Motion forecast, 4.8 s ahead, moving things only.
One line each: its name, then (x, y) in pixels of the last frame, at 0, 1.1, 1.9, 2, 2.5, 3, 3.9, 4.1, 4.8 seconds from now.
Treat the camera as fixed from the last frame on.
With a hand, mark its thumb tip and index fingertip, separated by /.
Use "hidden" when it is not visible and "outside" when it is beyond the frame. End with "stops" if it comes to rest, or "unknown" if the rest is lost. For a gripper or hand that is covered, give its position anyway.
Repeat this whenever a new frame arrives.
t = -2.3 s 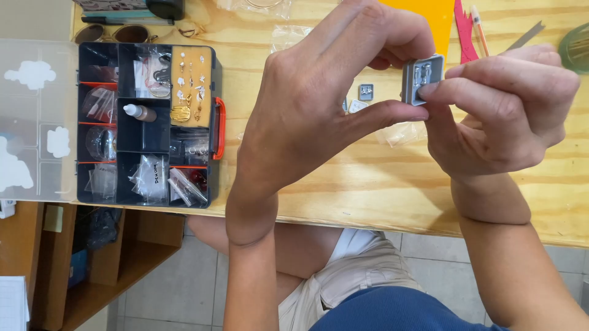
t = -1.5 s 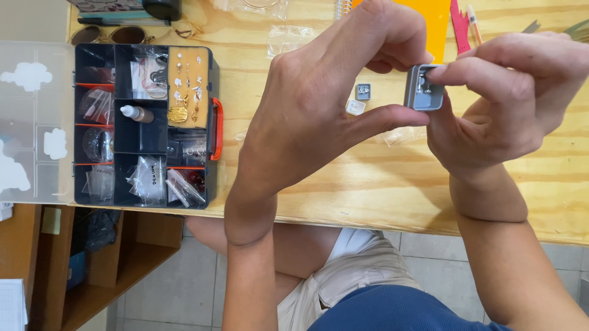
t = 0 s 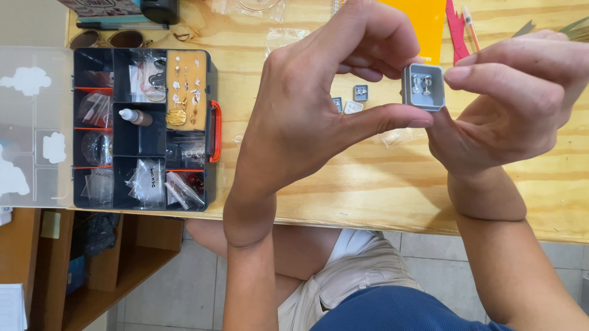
small gray earring box: (423, 87) (426, 92) (401, 93) (402, 99) hidden hidden (359, 102) stops
small gray pearl earring box: hidden hidden hidden hidden (305, 141) (305, 141) (320, 151) (317, 154) (318, 160)
white pearl earring: hidden hidden hidden hidden hidden (310, 134) (320, 157) (320, 159) (321, 163)
left hand: (437, 123)/(404, 60) (441, 122)/(411, 71) (417, 129)/(387, 76) (415, 138)/(386, 87) (357, 180)/(340, 155) (333, 184)/(327, 181) (317, 172)/(312, 147) (322, 175)/(310, 153) (320, 179)/(313, 152)
right hand: (412, 112)/(467, 72) (423, 109)/(432, 91) (400, 137)/(442, 67) (403, 134)/(439, 75) unknown

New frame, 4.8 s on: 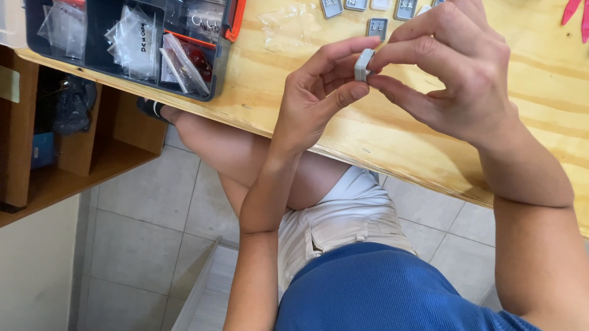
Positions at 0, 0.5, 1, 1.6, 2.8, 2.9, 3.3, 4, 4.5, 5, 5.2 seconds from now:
white pearl earring: (369, 68) (369, 73) (367, 68) (404, 42) (478, 68) (475, 68) (475, 60) outside outside outside outside
left hand: (368, 85)/(371, 44) (367, 86)/(374, 48) (364, 76)/(373, 41) (372, 72)/(372, 45) (470, 67)/(487, 54) (459, 72)/(485, 56) (464, 67)/(484, 52) outside outside outside outside
right hand: (364, 64)/(376, 61) (363, 70)/(375, 58) (366, 64)/(371, 52) (400, 43)/(419, 31) (468, 81)/(492, 53) (464, 80)/(487, 53) (467, 64)/(485, 40) (512, 39)/outside (509, 44)/outside outside outside

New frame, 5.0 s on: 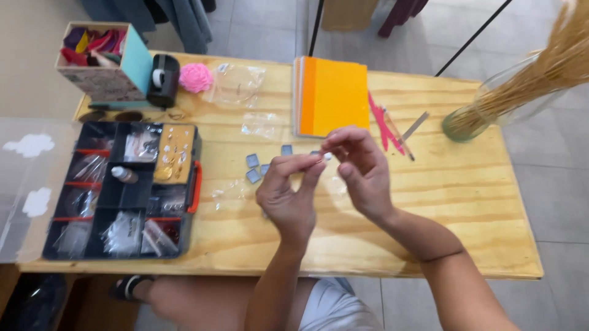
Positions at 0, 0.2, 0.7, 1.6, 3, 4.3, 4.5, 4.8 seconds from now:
small gray pearl earring box: (267, 206) (267, 206) (267, 206) hidden (273, 212) (268, 223) (270, 222) (270, 216)
white pearl earring: (327, 156) (347, 154) (340, 157) (350, 150) (281, 200) hidden hidden (283, 216)
left hand: (328, 161)/(318, 157) (346, 160)/(337, 158) (334, 166)/(336, 166) (332, 169)/(324, 145) (277, 218)/(273, 204) (273, 226)/(277, 219) (275, 226)/(278, 218) (276, 220)/(277, 213)
right hand: (344, 164)/(336, 135) (363, 150)/(345, 131) (346, 170)/(339, 158) (348, 154)/(343, 161) (284, 206)/(289, 201) (285, 219)/(287, 220) (286, 218)/(288, 217) (290, 209)/(289, 213)

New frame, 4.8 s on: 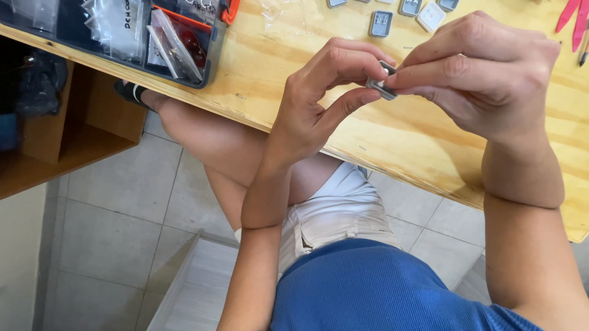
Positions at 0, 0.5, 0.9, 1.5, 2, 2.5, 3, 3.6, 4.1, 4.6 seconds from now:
small gray pearl earring box: (383, 80) (390, 78) (404, 107) (404, 119) (403, 115) (390, 76) (384, 75) (372, 81) (374, 87) (376, 73)
white pearl earring: (381, 84) (389, 69) (402, 99) (400, 111) (399, 122) (384, 84) (378, 84) (382, 85) (384, 86) hidden
left hand: (377, 88)/(384, 76) (383, 90)/(387, 75) (401, 119)/(405, 106) (402, 129)/(405, 121) (398, 129)/(408, 108) (385, 90)/(385, 59) (376, 88)/(378, 67) (366, 86)/(374, 59) (361, 86)/(369, 66) (373, 89)/(373, 60)
right hand: (402, 77)/(391, 82) (394, 100)/(403, 79) (411, 109)/(419, 103) (416, 113)/(420, 117) (428, 106)/(426, 118) (405, 85)/(400, 69) (390, 85)/(411, 69) (386, 81)/(373, 76) (383, 74)/(389, 74) (381, 61)/(387, 63)

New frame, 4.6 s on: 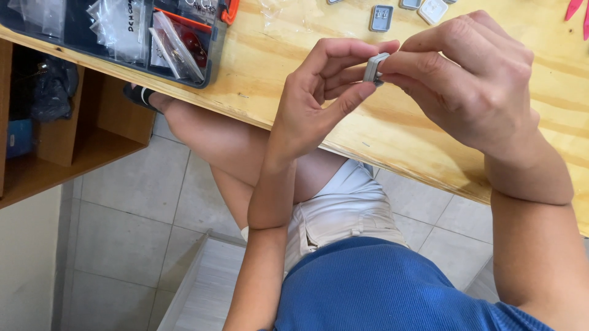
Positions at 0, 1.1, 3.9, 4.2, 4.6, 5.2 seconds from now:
small gray pearl earring box: (375, 69) (375, 65) hidden outside stops
left hand: (373, 85)/(372, 56) (370, 82)/(377, 44) (340, 63)/(343, 49) (341, 56)/(343, 42) outside outside
right hand: (380, 57)/(386, 58) (382, 50)/(393, 41) unknown

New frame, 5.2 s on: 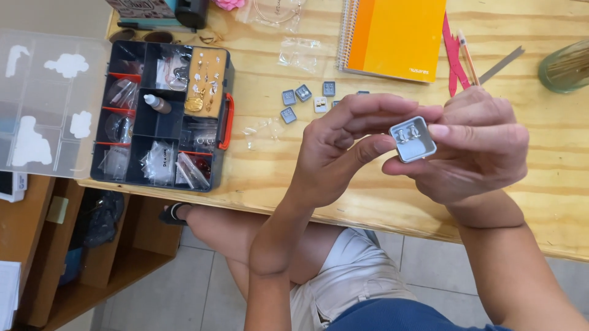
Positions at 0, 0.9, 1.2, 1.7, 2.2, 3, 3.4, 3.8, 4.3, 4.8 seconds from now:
small gray earring box: (412, 140) (372, 143) (366, 141) (370, 146) (322, 157) hidden hidden hidden hidden hidden
small silver earring: (414, 131) (374, 134) (370, 134) (371, 141) (385, 90) (370, 142) (361, 133) (371, 144) (364, 148) (374, 155)
left hand: (389, 138)/(408, 108) (366, 139)/(370, 124) (360, 139)/(366, 123) (360, 141)/(368, 126) (322, 162)/(324, 152) (347, 144)/(357, 138) (354, 134)/(353, 126) (362, 139)/(369, 137) (356, 143)/(364, 143) (360, 151)/(365, 150)
right hand: (388, 163)/(444, 130) (378, 145)/(387, 129) (374, 136)/(377, 127) (376, 140)/(377, 133) (385, 90)/(390, 86) (378, 138)/(374, 140) (371, 143)/(377, 92) (373, 153)/(378, 122) (363, 158)/(377, 129) (366, 158)/(379, 137)

